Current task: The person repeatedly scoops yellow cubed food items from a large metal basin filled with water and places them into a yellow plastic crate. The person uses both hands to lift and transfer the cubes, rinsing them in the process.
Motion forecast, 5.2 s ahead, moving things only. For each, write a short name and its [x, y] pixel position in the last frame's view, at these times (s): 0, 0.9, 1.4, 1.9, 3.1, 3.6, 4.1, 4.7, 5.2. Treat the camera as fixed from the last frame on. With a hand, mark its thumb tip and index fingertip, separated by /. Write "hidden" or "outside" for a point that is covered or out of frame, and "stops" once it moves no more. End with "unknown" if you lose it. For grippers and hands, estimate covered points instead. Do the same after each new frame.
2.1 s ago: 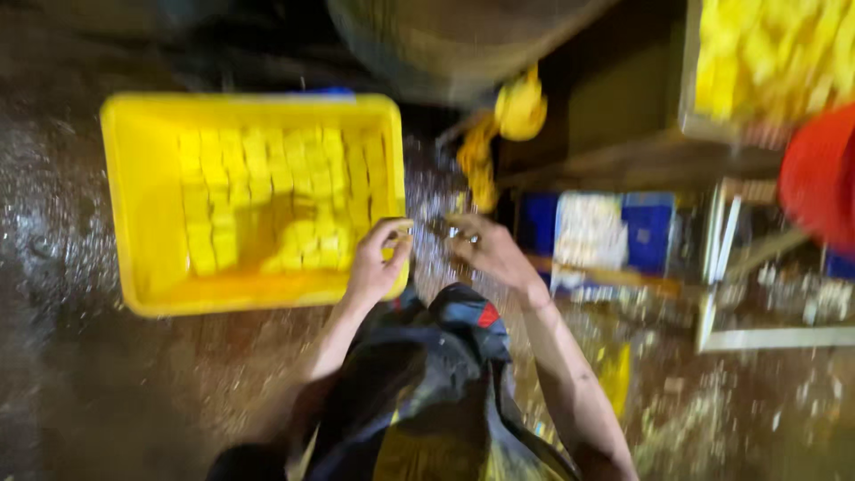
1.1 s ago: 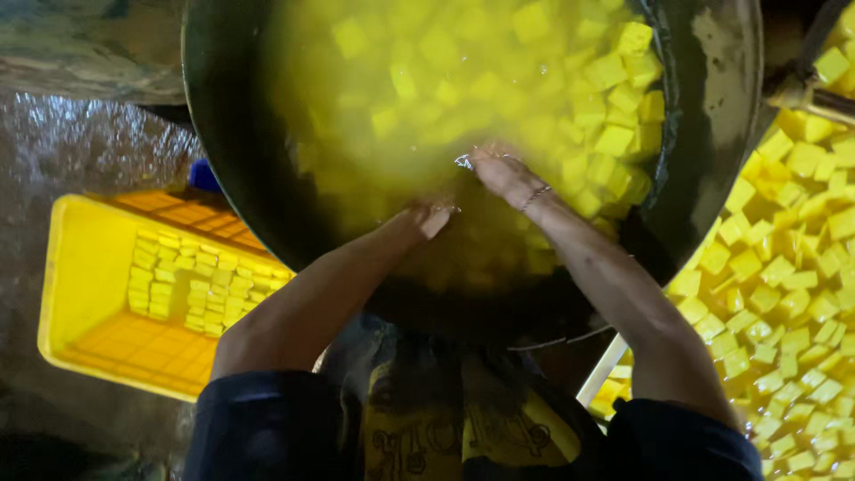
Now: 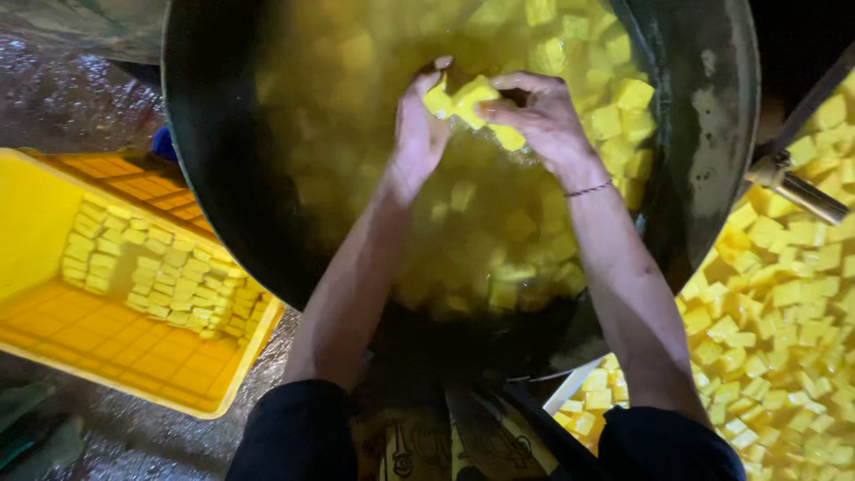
stack of yellow tofu cubes: [468, 107] [325, 59] [218, 123] [192, 225] [106, 296] hidden hidden hidden hidden
stack of yellow tofu cubes: hidden hidden hidden hidden hidden hidden hidden [500, 231] [494, 202]
left hand: [431, 71]/[450, 57] [290, 38]/[301, 23] [153, 108]/[166, 82] [174, 213]/[179, 169] [125, 285]/[142, 283] [113, 253]/[105, 253] [471, 269]/[466, 270] [443, 255]/[447, 244] [461, 174]/[464, 160]
right hand: [484, 110]/[486, 84] [469, 150]/[468, 135] [400, 151]/[394, 134] [193, 277]/[172, 239] [75, 310]/[63, 288] [124, 334]/[128, 302] [484, 268]/[477, 247] [497, 222]/[495, 212] [501, 85]/[529, 72]

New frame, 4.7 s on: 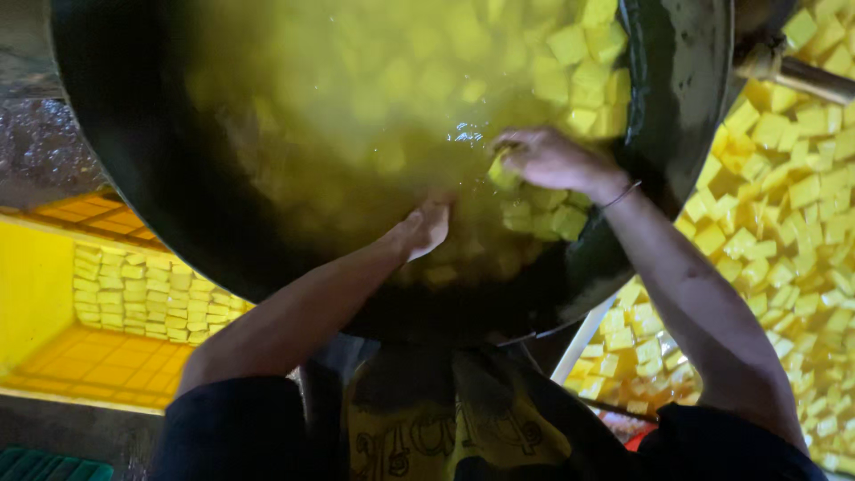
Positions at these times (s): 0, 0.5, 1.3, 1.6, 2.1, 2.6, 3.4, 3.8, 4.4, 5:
stack of yellow tofu cubes: [505, 170] [492, 137] [468, 76] [420, 48] [318, 41] [93, 247] [240, 307] [271, 283] hidden hidden
left hand: [450, 212]/[453, 199] [449, 117]/[450, 100] [443, 35]/[469, 28] [388, 18]/outside [268, 11]/[285, 2] [31, 286]/[53, 229] [188, 300]/[221, 251] [239, 270]/[277, 261] [337, 201]/[330, 178] [421, 161]/[419, 159]
right hand: [500, 160]/[496, 149] outside [462, 56]/[477, 27] [484, 128]/[487, 99] [445, 120]/[453, 100] [370, 163]/[358, 140] [219, 351]/[207, 307] [239, 311]/[239, 271] [443, 210]/[455, 170] [505, 136]/[500, 117]

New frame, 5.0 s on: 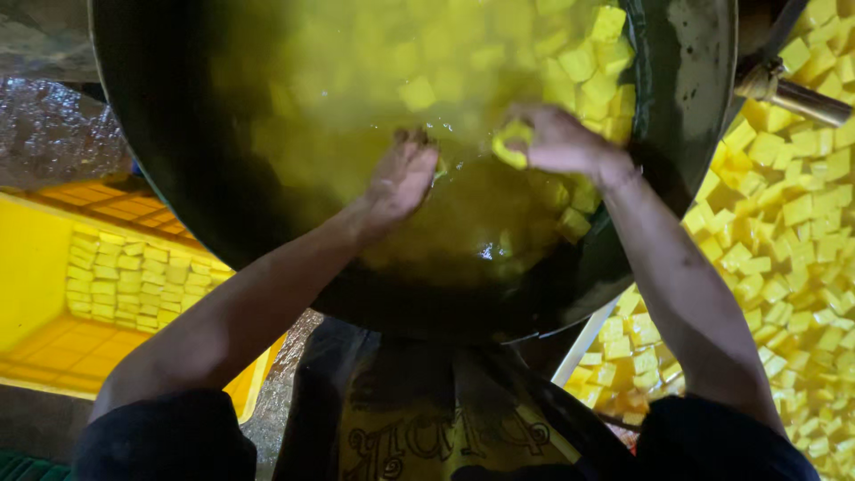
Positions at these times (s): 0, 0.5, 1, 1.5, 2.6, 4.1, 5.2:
stack of yellow tofu cubes: [512, 144] [429, 95] [472, 88] [405, 38] [128, 214] [262, 323] hidden
left hand: [422, 171]/[421, 169] [440, 106]/[435, 75] [445, 36]/[463, 33] [363, 10]/[386, 2] [85, 237]/[87, 189] [252, 328]/[257, 325] [470, 178]/[471, 172]
right hand: [505, 150]/[502, 132] [475, 65]/[479, 41] [470, 97]/[474, 77] [470, 100]/[474, 92] [330, 173]/[308, 137] [199, 363]/[210, 336] [531, 145]/[522, 128]

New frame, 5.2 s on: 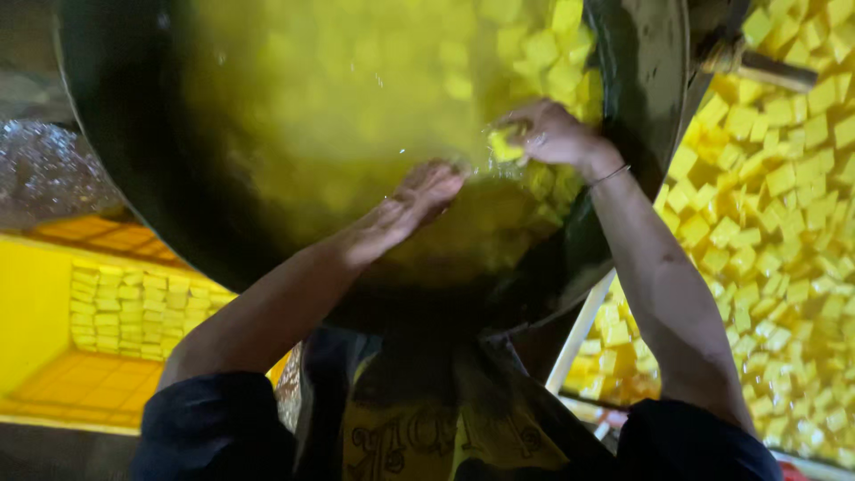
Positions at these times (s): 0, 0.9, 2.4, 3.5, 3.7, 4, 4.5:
stack of yellow tofu cubes: [505, 144] [457, 83] [147, 135] [229, 314] [220, 306] [250, 298] hidden
left hand: [448, 177]/[449, 171] [423, 38]/[441, 24] [81, 130]/[85, 101] [193, 315]/[224, 262] [185, 324]/[224, 284] [228, 291]/[249, 283] [239, 210]/[206, 189]
right hand: [498, 139]/[489, 124] [466, 91]/[470, 68] [435, 104]/[428, 87] [198, 352]/[197, 317] [195, 346]/[204, 310] [210, 322]/[210, 291] [332, 301]/[316, 260]

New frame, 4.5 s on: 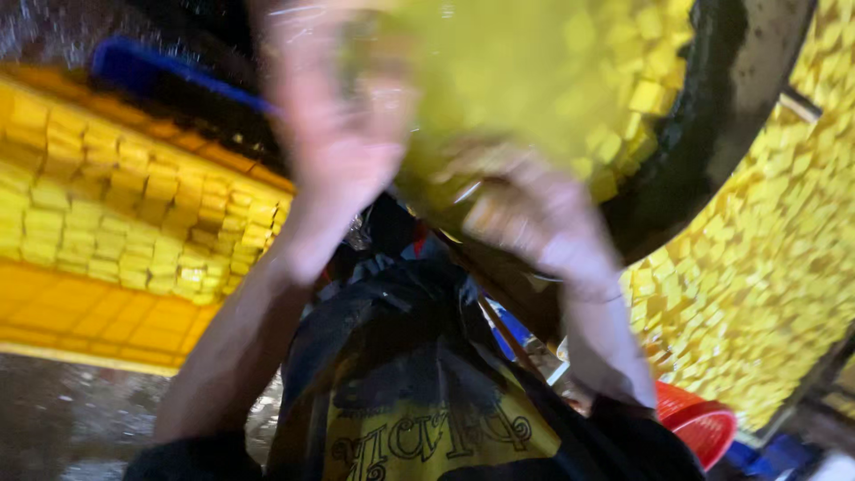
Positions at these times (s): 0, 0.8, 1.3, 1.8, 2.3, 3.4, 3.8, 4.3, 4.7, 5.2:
stack of yellow tofu cubes: hidden [508, 137] [510, 81] [512, 8] hidden [520, 19] outside outside [243, 80] [271, 197]
left hand: [391, 85]/[378, 46] [515, 111]/[511, 100] [572, 80]/[570, 55] outside outside outside outside outside [200, 89]/[186, 16] [252, 178]/[241, 132]
right hand: [473, 206]/[468, 159] [619, 56]/[590, 45] outside outside [513, 4]/outside outside outside outside [426, 62]/outside [261, 239]/[235, 190]

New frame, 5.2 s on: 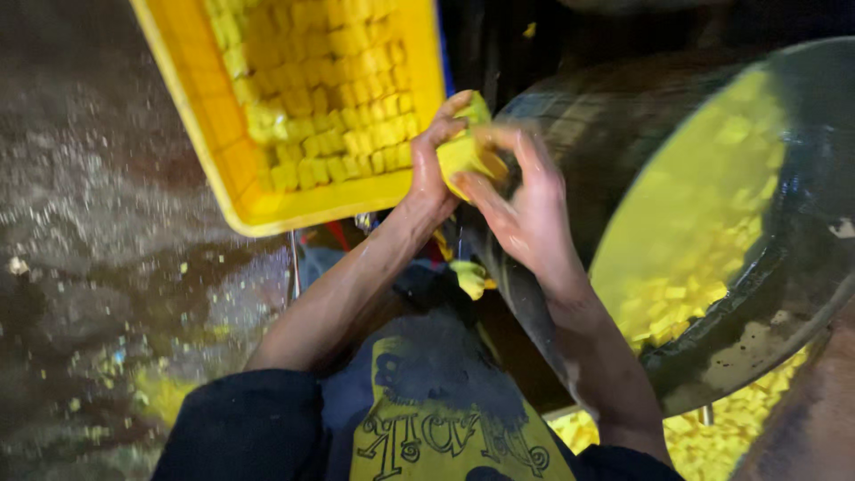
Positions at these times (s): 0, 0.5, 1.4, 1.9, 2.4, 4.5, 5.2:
stack of yellow tofu cubes: [468, 154] [310, 131] hidden hidden hidden hidden hidden
stack of yellow tofu cubes: hidden hidden hidden hidden [587, 259] [676, 115] [483, 167]
left hand: [453, 126]/[471, 94] [259, 124]/[306, 118] [461, 104]/[452, 59] [492, 299]/[497, 301] [576, 253]/[586, 255] [664, 65]/[696, 63] [468, 126]/[491, 108]
right hand: [466, 175]/[490, 132] [277, 137]/[290, 118] [538, 307]/[548, 256] [565, 283]/[582, 276] [645, 234]/[650, 237] [616, 197]/[621, 182] [483, 187]/[523, 121]

